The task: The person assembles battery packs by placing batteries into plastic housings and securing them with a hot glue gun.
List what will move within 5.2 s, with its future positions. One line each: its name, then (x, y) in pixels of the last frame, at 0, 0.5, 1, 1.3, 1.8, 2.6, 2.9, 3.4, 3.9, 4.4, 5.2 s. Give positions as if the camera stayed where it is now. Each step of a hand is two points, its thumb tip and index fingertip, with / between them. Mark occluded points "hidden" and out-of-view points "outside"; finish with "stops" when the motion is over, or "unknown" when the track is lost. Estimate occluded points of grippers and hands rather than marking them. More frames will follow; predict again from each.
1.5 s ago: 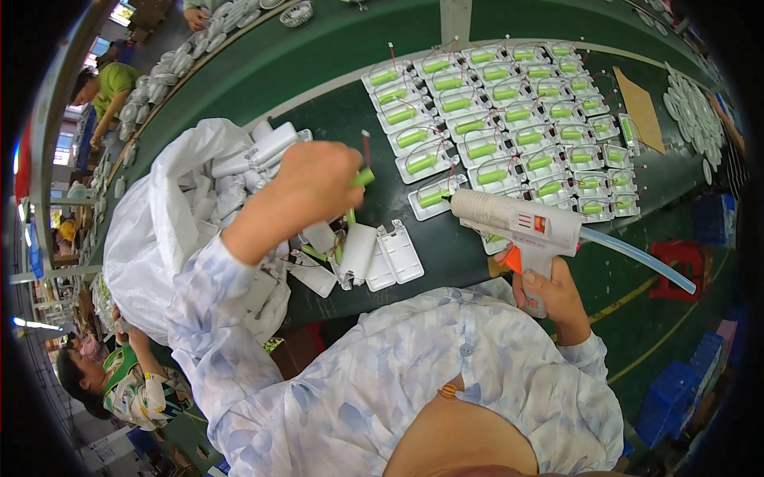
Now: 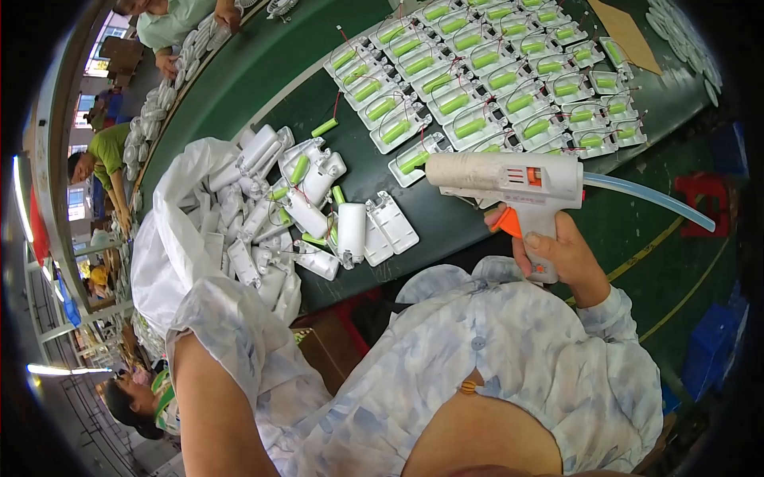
white hot glue gun: (525, 188) (522, 188) (525, 186) (515, 181) (514, 182) (540, 170) (540, 169) (536, 175) (527, 181) (537, 185) (510, 214)
green battery with red wire: (325, 126) (325, 126) (325, 126) (325, 126) (325, 126) (325, 126) (325, 126) (325, 126) (325, 126) (324, 110) hidden
white plastic housing: (396, 223) (396, 223) (396, 223) (396, 223) (389, 215) (454, 225) (450, 210) (447, 205) (435, 209) stops
white plastic housing: (376, 237) (376, 237) (376, 237) (376, 237) (377, 221) (436, 201) (432, 188) (435, 183) stops
right hand: (529, 236)/(506, 207) (521, 237)/(501, 209) (516, 239)/(496, 210) (514, 232)/(496, 204) (513, 231)/(495, 201) (537, 220)/(516, 192) (538, 218)/(517, 189) (533, 224)/(515, 196) (527, 232)/(505, 201) (534, 237)/(518, 203) (508, 260)/(501, 233)

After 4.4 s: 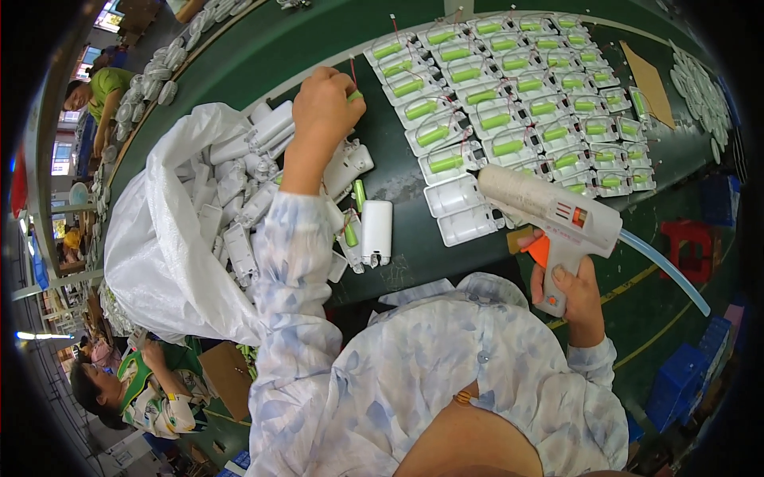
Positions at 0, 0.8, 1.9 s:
white hot glue gun: (563, 217) (533, 241) (543, 249)
left hand: (356, 97)/(347, 87) (419, 218)/(417, 200) (457, 189)/(465, 183)
right hand: (557, 266)/(539, 231) (529, 286)/(519, 257) (534, 294)/(528, 254)

